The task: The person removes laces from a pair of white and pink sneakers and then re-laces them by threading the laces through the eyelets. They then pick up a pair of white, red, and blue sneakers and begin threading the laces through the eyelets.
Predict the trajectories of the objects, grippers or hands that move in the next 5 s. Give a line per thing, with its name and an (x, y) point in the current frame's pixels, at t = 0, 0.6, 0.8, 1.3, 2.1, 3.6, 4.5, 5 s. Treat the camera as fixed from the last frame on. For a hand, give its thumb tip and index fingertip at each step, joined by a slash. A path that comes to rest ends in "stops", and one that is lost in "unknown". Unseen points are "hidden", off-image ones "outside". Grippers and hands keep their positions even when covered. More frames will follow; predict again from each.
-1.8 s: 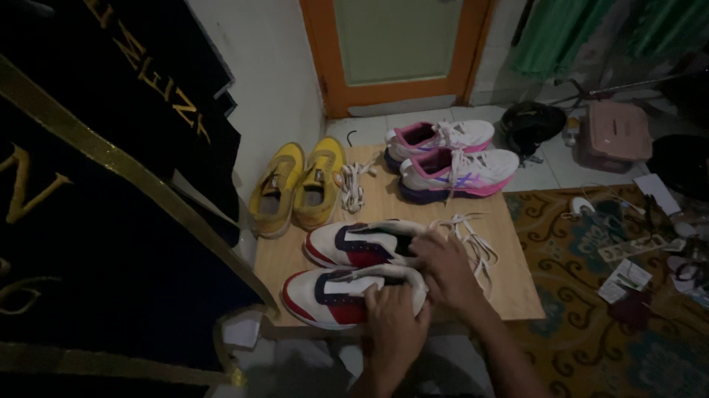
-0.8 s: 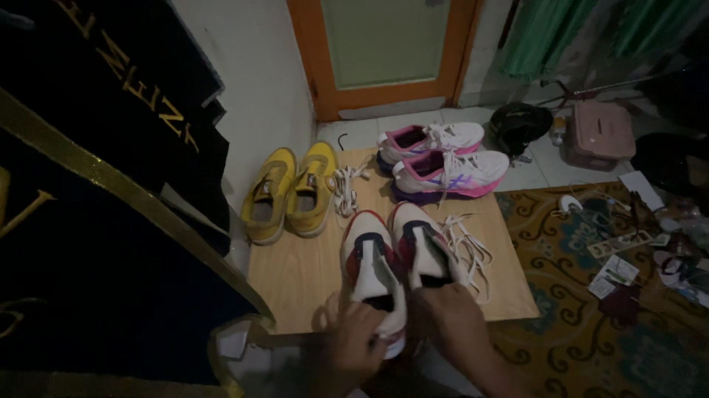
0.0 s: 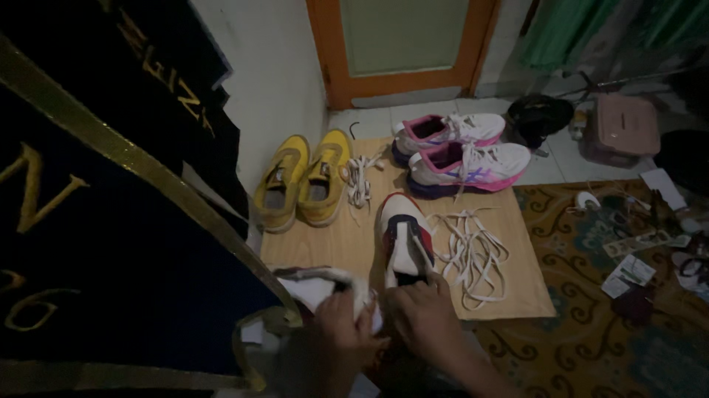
white, red and navy sneaker: (310, 298) (308, 279) stops
flat white shoelace: (474, 256) (474, 256) (474, 256) (484, 233) (483, 246) (494, 244) (468, 253) (468, 255)
left hand: (367, 308)/(360, 308) (397, 280)/(387, 259) (411, 276)/(411, 251) (409, 270)/(410, 254) (447, 256)/(447, 227) (466, 242)/(469, 224) (443, 245)/(450, 245) (437, 248)/(437, 246)
right hand: (398, 316)/(392, 298) (449, 280)/(441, 264) (444, 261)/(442, 248) (438, 254)/(441, 254) (458, 256)/(454, 256) (474, 241)/(475, 232) (451, 246)/(443, 242) (447, 248)/(447, 246)

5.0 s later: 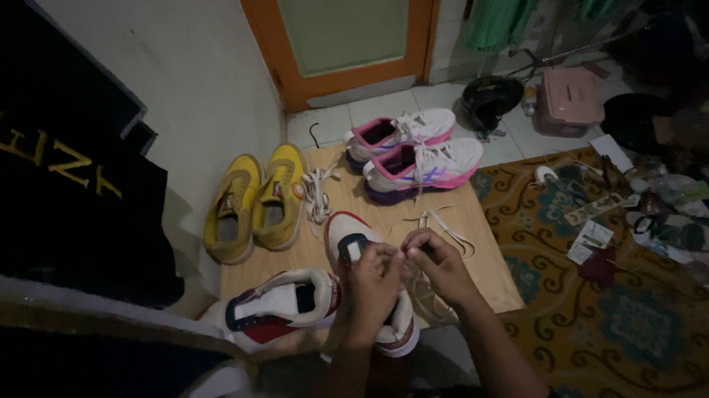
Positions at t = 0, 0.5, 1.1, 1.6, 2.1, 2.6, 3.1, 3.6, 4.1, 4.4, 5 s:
left hand: (400, 256)/(400, 254) (400, 260)/(398, 247) (389, 260)/(391, 257) (389, 264)/(394, 260) (393, 263)/(395, 259) (388, 263)/(391, 260) (393, 265)/(395, 262) (397, 268)/(398, 268) (389, 265)/(394, 264) stops
right hand: (410, 254)/(410, 252) (410, 262)/(405, 256) (401, 267)/(404, 247) (402, 264)/(408, 248) (403, 266)/(406, 249) (400, 269)/(407, 246) (402, 269)/(405, 250) (406, 267)/(407, 251) (405, 263)/(407, 245) (401, 266)/(406, 249) (401, 268)/(400, 252)

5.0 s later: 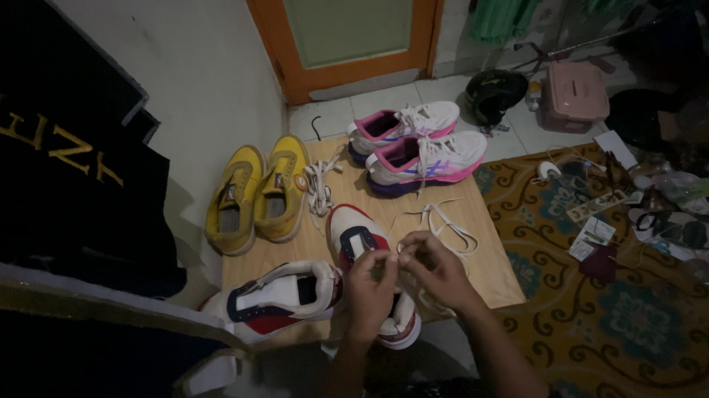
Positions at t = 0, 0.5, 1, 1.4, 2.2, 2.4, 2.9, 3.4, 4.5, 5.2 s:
white, red and navy sneaker: (371, 273) (371, 273) (371, 273) (372, 271) (375, 275) (390, 278) (427, 244) (410, 257) (428, 279) (409, 257)
flat white shoelace: (415, 271) (434, 249) (435, 241) (436, 238) (437, 231) (430, 251) (432, 245) (440, 284) (457, 291) (462, 294)
left hand: (393, 259)/(397, 256) (388, 261)/(390, 258) (372, 263)/(374, 260) (362, 253)/(348, 253) (362, 250)/(355, 250) (379, 248)/(383, 242) (439, 250)/(437, 229) (434, 265)/(432, 258) (445, 262)/(452, 273) (434, 261)/(439, 262)
right hand: (404, 261)/(403, 245) (399, 261)/(398, 253) (382, 262)/(383, 251) (356, 246)/(356, 242) (366, 242)/(366, 238) (385, 226)/(383, 220) (447, 214)/(446, 203) (439, 237)/(439, 227) (475, 259)/(468, 246) (467, 259)/(463, 245)

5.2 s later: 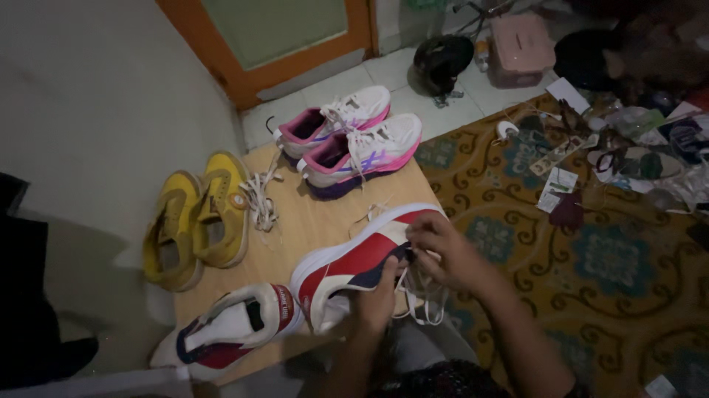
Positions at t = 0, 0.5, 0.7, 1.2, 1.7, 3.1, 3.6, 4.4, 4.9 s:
white, red and navy sneaker: (366, 261) (369, 261) (370, 261) (370, 261) (368, 262) (367, 256) (361, 251) stops
left hand: (392, 259)/(399, 258) (394, 263)/(406, 265) (396, 261)/(404, 265) (400, 260)/(398, 253) (397, 260)/(405, 272) (392, 253)/(415, 261) (399, 247)/(406, 251) (393, 241)/(389, 235) (387, 249)/(383, 244)
right hand: (420, 254)/(413, 241) (416, 258)/(414, 249) (416, 259)/(412, 249) (410, 254)/(407, 242) (409, 269)/(406, 242) (411, 244)/(408, 237) (406, 237)/(403, 230) (408, 241)/(401, 220) (406, 240)/(400, 220)

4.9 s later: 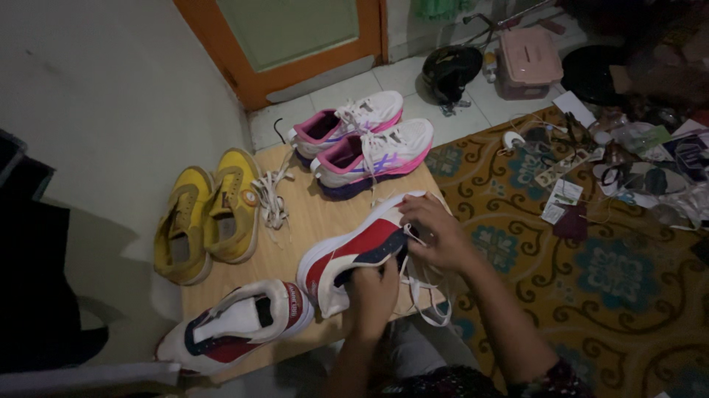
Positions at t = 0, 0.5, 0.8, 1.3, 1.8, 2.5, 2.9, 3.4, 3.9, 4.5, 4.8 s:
flat white shoelace: (422, 290) (422, 286) (419, 285) (412, 282) (378, 271) (401, 285) (413, 278) (420, 276) (413, 281) (413, 280) (371, 268)
left hand: (392, 252)/(387, 247) (405, 245)/(391, 244) (403, 239)/(392, 231) (380, 264)/(377, 265) (311, 313)/(313, 301) (379, 262)/(362, 236) (388, 256)/(378, 240) (399, 269)/(395, 250) (390, 247)/(396, 249) (383, 263)/(395, 273) (297, 276)/(313, 287)
right hand: (410, 243)/(405, 223) (407, 241)/(404, 220) (404, 240)/(404, 223) (401, 233)/(396, 207) (396, 228)/(391, 201) (406, 223)/(412, 204) (412, 233)/(416, 219) (414, 245)/(413, 243) (412, 232)/(401, 244) (404, 243)/(387, 237) (412, 244)/(400, 240)

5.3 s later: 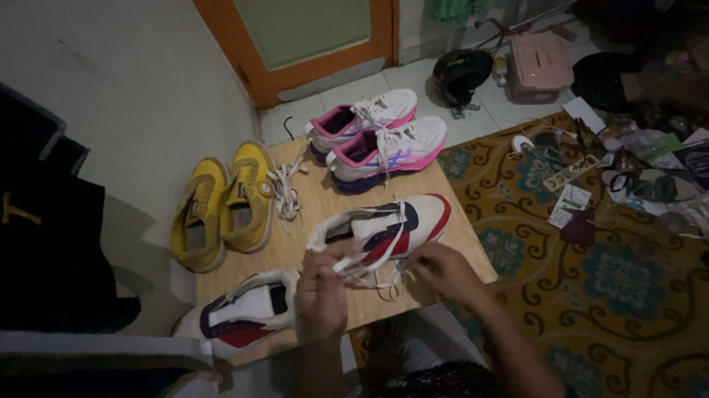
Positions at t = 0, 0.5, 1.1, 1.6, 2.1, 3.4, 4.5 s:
flat white shoelace: (379, 262) (393, 287) (417, 275) (407, 255) (416, 257) (401, 263) (394, 250)
left hand: (321, 269)/(347, 267) (363, 291)/(369, 306) (398, 239)/(419, 241) (401, 265)/(401, 254) (393, 255)/(412, 265) (401, 271)/(403, 271) (382, 268)/(390, 269)
right hand: (414, 268)/(409, 261) (398, 293)/(390, 289) (414, 295)/(410, 290) (414, 246)/(408, 256) (414, 242)/(409, 239) (408, 269)/(404, 278) (422, 232)/(427, 217)

